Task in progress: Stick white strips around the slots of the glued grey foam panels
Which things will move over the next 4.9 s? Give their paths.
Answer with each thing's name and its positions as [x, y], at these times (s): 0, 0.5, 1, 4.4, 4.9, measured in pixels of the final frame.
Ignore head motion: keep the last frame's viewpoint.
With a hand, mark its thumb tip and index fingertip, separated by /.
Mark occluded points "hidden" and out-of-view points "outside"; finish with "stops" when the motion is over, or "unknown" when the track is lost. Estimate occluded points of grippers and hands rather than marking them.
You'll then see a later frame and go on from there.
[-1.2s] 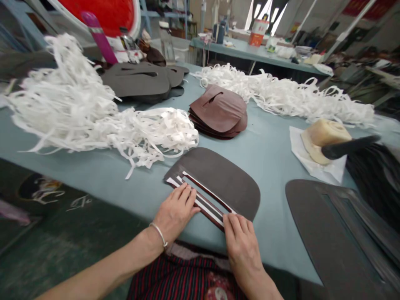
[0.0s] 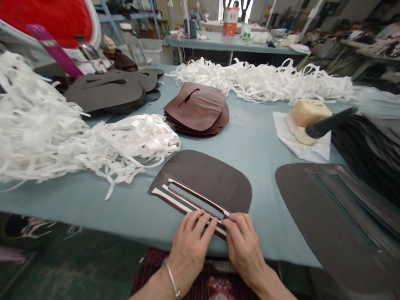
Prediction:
slotted grey panel with brown leather face: [203, 187] [203, 186] [208, 189] [189, 100] [189, 100]
slotted grey foam panel: [328, 221] [328, 221] [328, 221] [323, 178] [295, 152]
left hand: [209, 233]/[217, 220] [214, 233]/[221, 222] [189, 221]/[191, 200] [295, 196]/[296, 183] [233, 185]/[238, 196]

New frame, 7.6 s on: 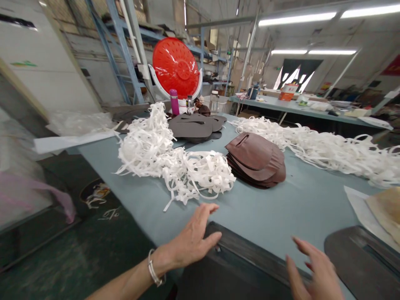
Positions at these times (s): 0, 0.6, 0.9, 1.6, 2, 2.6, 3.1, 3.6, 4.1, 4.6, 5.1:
slotted grey foam panel: [244, 273] outside outside outside outside outside outside [245, 289] [240, 284] [238, 297] outside
white strip: hidden [228, 225] [269, 239] [264, 269] [265, 267] [261, 263] [254, 252] [261, 258] [275, 266] [278, 273] [260, 255]
left hand: [215, 233]/[219, 211] [212, 177]/[215, 177] [266, 253]/[269, 239] [225, 235]/[221, 242] [221, 230]/[217, 236] [218, 241]/[225, 235] [217, 241]/[237, 236] [228, 232]/[226, 209] [230, 219]/[237, 221] [225, 230]/[237, 226] [225, 230]/[236, 226]

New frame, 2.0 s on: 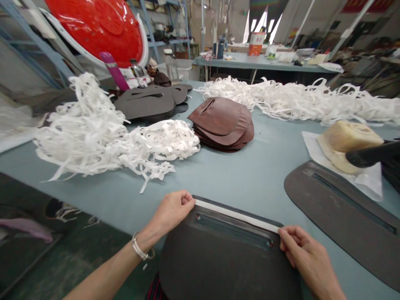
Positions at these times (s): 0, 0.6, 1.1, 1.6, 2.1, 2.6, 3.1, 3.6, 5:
slotted grey foam panel: [228, 258] [228, 258] [228, 258] [217, 240] [212, 237] [213, 246] [218, 256] [207, 236] [220, 250]
white strip: [236, 216] [232, 214] [226, 208] [234, 210] [245, 212] [248, 216] [233, 207] [221, 203] [235, 210]
left hand: [193, 200]/[191, 206] [191, 210]/[200, 203] [192, 210]/[210, 200] [201, 199]/[197, 180] [200, 188]/[208, 187] [198, 199]/[209, 191] [198, 199]/[209, 192] [183, 194]/[192, 191] [210, 228]/[207, 238]
right hand: [279, 227]/[281, 238] [285, 232]/[284, 236] [261, 228]/[251, 214] [231, 209]/[236, 204] [220, 195]/[211, 193] [217, 201]/[211, 197] [276, 245]/[265, 228] [233, 209]/[230, 206] [247, 253]/[246, 260]

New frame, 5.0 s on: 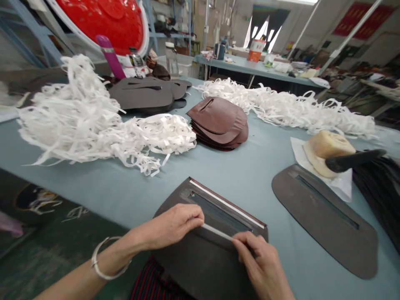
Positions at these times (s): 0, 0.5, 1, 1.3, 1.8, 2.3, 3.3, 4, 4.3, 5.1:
slotted grey foam panel: [209, 242] [209, 242] [209, 242] [209, 242] [209, 242] [209, 242] [209, 242] [209, 242] [209, 242] [203, 232]
white strip: [217, 232] [215, 231] [211, 226] [209, 224] [219, 223] [218, 217] [220, 216] [220, 218] [215, 215] [213, 208]
left hand: [203, 218]/[200, 227] [205, 222]/[202, 230] [193, 203]/[190, 208] [215, 229]/[218, 218] [190, 202]/[189, 207] [185, 196]/[187, 201] [194, 222]/[201, 204] [219, 245]/[222, 218] [234, 258]/[237, 228] [196, 179]/[196, 167]
right hand: [235, 240]/[233, 247] [227, 237]/[223, 227] [238, 245]/[234, 251] [224, 246]/[220, 251] [246, 244]/[247, 248] [246, 240]/[249, 249] [257, 241]/[256, 249] [256, 242]/[256, 245] [254, 246]/[246, 243] [227, 220]/[226, 217]

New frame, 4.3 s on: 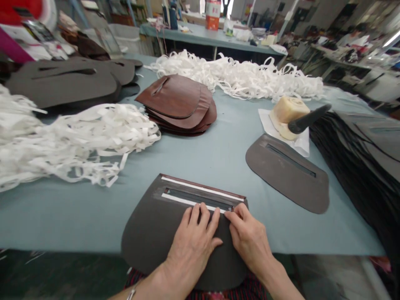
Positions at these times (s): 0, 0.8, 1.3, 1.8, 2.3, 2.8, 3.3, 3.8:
slotted grey foam panel: [184, 232] [179, 228] [187, 218] [183, 218] [185, 221] [187, 228] stops
white strip: [194, 203] [195, 196] [190, 187] [218, 202] [194, 189] [202, 193] [203, 197] [204, 199]
left hand: [218, 237]/[218, 209] [158, 175]/[156, 161] [160, 192]/[160, 187] [159, 191]/[167, 183] [163, 194]/[172, 187] [165, 196]/[174, 189] stops
right hand: [235, 220]/[228, 220] [205, 206]/[203, 203] [186, 190]/[186, 192] [172, 187]/[167, 187] [195, 201]/[187, 199] [213, 216]/[205, 206] [228, 223]/[222, 219] [234, 217]/[229, 215]

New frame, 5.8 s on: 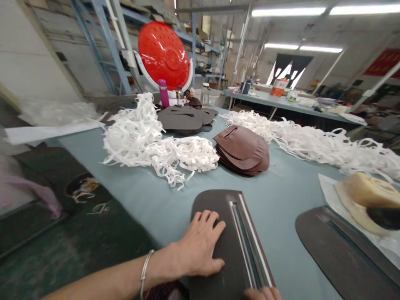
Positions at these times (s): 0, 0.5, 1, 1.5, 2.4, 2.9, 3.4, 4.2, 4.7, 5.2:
slotted grey foam panel: [228, 246] [231, 239] [227, 236] [225, 241] [227, 225] [227, 225] [227, 225] [227, 225] [227, 225] [228, 220]
white strip: hidden hidden [185, 183] [239, 218] [215, 250] [217, 246] [217, 249] [217, 246] [214, 236] [216, 230]
left hand: [224, 266]/[226, 230] [214, 209]/[223, 206] [174, 182]/[180, 180] [195, 215]/[199, 197] [191, 226]/[190, 232] [185, 221]/[186, 225] [185, 220]/[187, 220] [189, 248]/[201, 232] [200, 255]/[210, 233] [198, 226]/[201, 212]

